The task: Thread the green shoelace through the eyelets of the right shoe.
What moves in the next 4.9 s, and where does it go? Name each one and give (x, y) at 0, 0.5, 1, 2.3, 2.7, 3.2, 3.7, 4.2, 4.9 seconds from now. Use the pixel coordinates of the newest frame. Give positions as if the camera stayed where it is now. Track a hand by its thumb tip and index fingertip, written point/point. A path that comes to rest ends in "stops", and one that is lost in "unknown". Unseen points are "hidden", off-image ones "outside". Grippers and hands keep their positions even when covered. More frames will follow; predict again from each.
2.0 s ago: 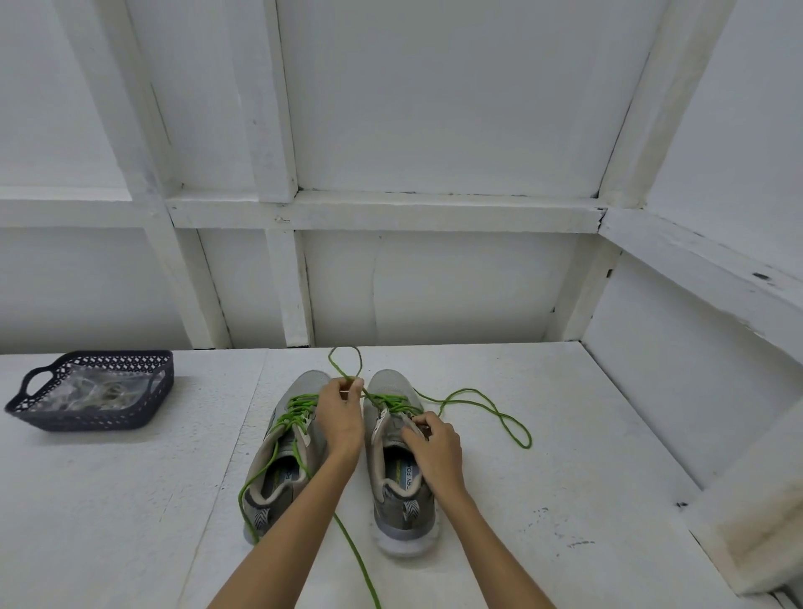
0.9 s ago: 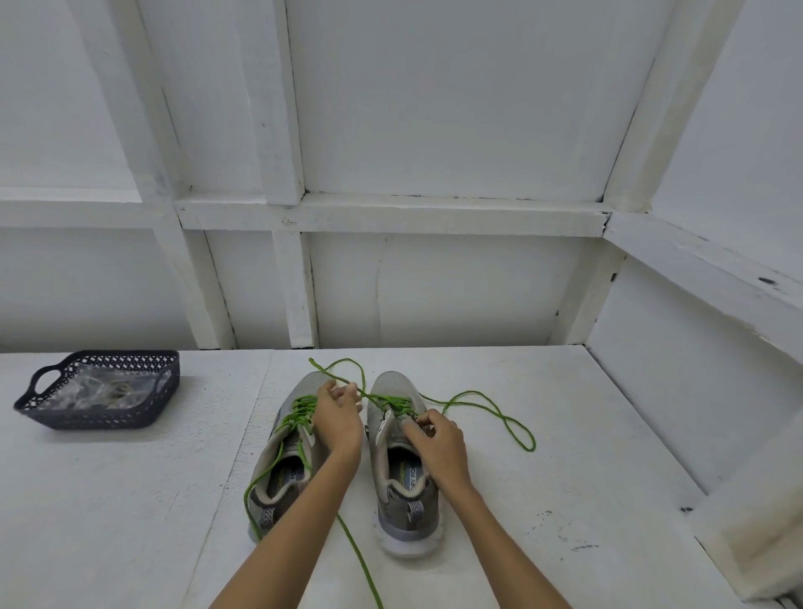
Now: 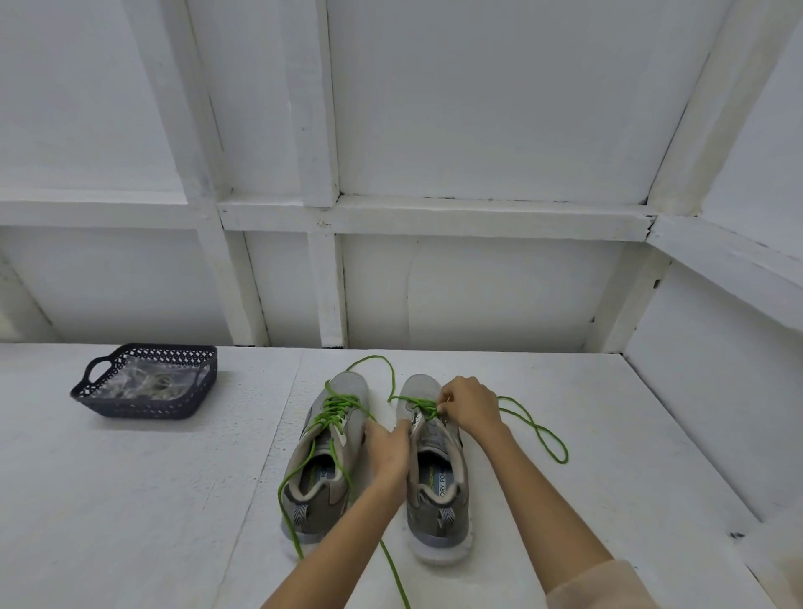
green shoelace: (429, 407) (425, 406) (428, 407) (438, 404) (439, 406) (443, 404) (462, 395) (448, 403) (449, 400)
left hand: (403, 418)/(376, 413) (419, 434)/(422, 416) (418, 434)/(425, 417) (418, 432)/(424, 414) (417, 434)/(423, 418) (416, 435)/(424, 417) stops
right hand: (442, 403)/(440, 403) (448, 399)/(444, 404) (442, 413)/(441, 410) (448, 403)/(449, 407) (432, 407)/(440, 411) (445, 399)/(453, 407) (468, 375)/(467, 386) (448, 417)/(444, 407) (443, 412)/(443, 414)

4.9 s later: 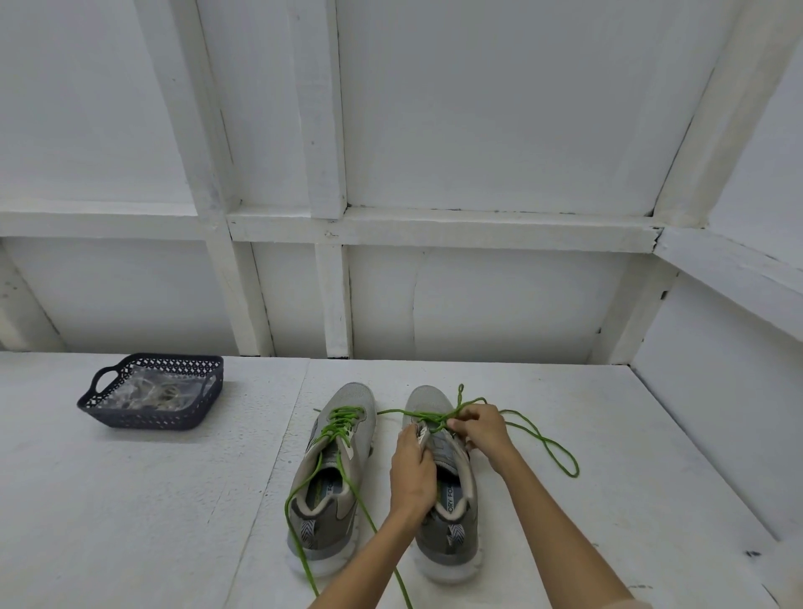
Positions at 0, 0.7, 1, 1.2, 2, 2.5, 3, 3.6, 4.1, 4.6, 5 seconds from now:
green shoelace: (457, 412) (463, 408) (464, 406) (462, 410) (477, 411) (476, 419) (483, 416) (487, 415) (483, 416) (478, 419) (475, 418)
left hand: (423, 444)/(427, 425) (422, 444)/(426, 424) (422, 446)/(425, 425) (423, 445)/(428, 427) (427, 443)/(424, 424) (414, 420)/(419, 413) (406, 412)/(407, 407) (420, 411)/(414, 412) (422, 408)/(411, 410) (421, 409)/(411, 414) (416, 412)/(408, 419)
right hand: (450, 424)/(451, 427) (443, 413)/(452, 427) (457, 395)/(464, 414) (455, 404)/(467, 421) (502, 399)/(493, 414) (472, 448)/(471, 444) (452, 438)/(446, 438) (434, 435)/(442, 435) (435, 437)/(438, 437) (438, 441)/(443, 435) (434, 447)/(447, 430)

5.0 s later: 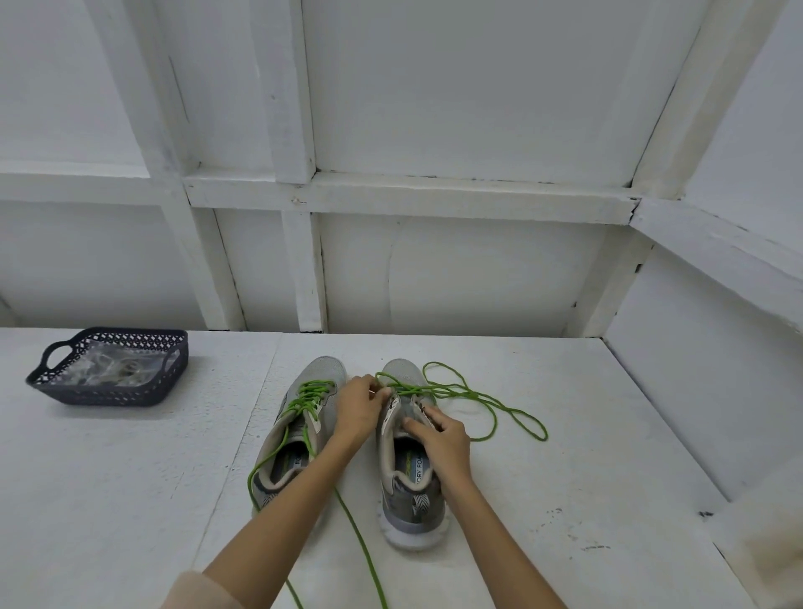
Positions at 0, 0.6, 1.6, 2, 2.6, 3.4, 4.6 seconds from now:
green shoelace: (447, 390) (437, 392) (423, 389) (422, 389) (420, 391) (410, 389) (399, 388)
left hand: (388, 385)/(380, 392) (392, 379)/(380, 385) (373, 366)/(368, 375) (367, 363)/(365, 370) (393, 380)/(382, 395) (389, 387)/(377, 395) (376, 370)/(374, 380)

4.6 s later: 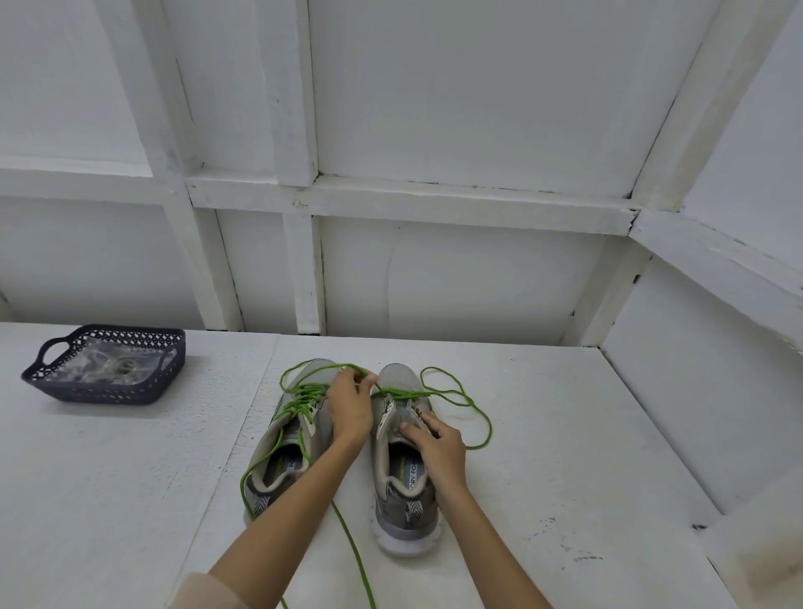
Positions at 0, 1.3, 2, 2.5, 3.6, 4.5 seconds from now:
green shoelace: (395, 393) (397, 394) (398, 388) (403, 386) (414, 390) (417, 391)
left hand: (373, 374)/(371, 385) (392, 393)/(367, 390) (401, 419)/(386, 394) stops
right hand: (403, 424)/(417, 407) (428, 396)/(409, 390) (423, 376)/(423, 378) (422, 374)/(426, 381) (444, 385)/(432, 381) (419, 399)/(423, 392)

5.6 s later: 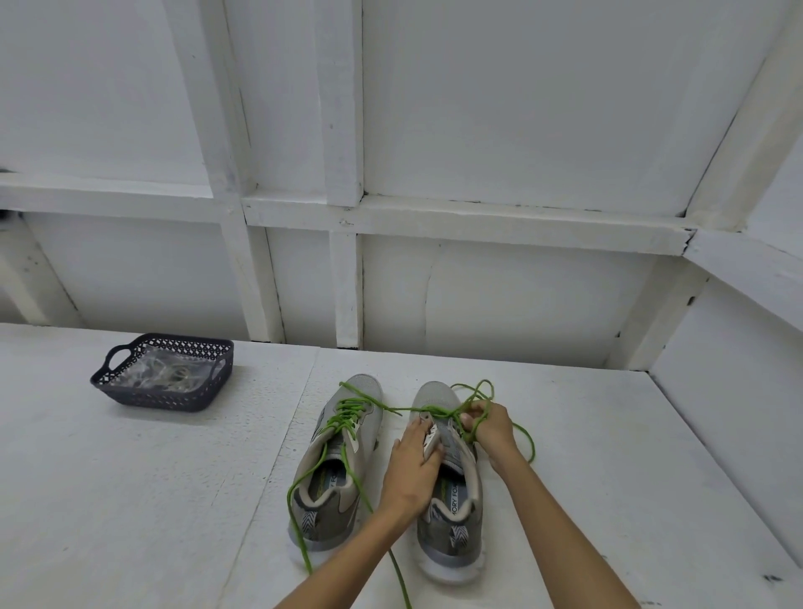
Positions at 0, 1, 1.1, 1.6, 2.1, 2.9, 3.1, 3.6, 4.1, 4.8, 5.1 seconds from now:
right hand: (466, 419)/(462, 413) (463, 417)/(461, 418) (482, 408)/(475, 409) (477, 405)/(473, 406) (485, 411)/(477, 406) (466, 412)/(464, 409) (472, 412)/(467, 412) (485, 417)/(476, 412) (463, 412)/(460, 412) (467, 411)/(466, 412) (480, 418)/(477, 411)

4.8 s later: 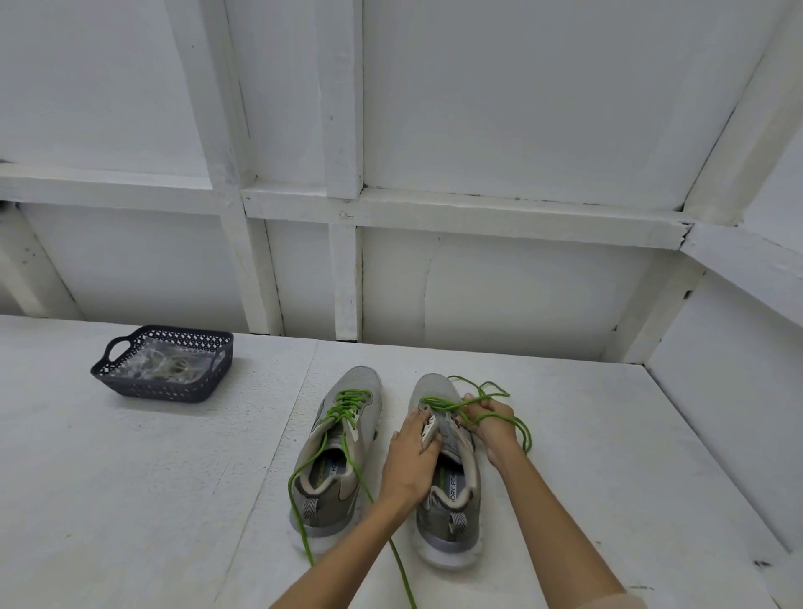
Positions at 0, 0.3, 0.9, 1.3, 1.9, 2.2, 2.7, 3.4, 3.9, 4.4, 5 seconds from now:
green shoelace: (469, 403) (471, 403) (480, 408) (480, 410) (468, 407) (463, 405) (457, 404) (454, 402) (451, 404) (449, 405) (445, 397)
left hand: (437, 430)/(426, 403) (437, 432)/(427, 405) (443, 426)/(431, 409) (416, 399)/(421, 393) (426, 382)/(407, 380) (410, 367)/(408, 373) (428, 384)/(416, 384) (412, 357)/(413, 360) (421, 377)/(413, 376) (425, 397)/(416, 396) (411, 373)/(410, 380)
right hand: (465, 403)/(464, 403) (478, 409)/(475, 403) (486, 426)/(488, 445) (432, 420)/(433, 422) (439, 426)/(434, 419) (439, 424)/(435, 418) (442, 426)/(435, 423) stops

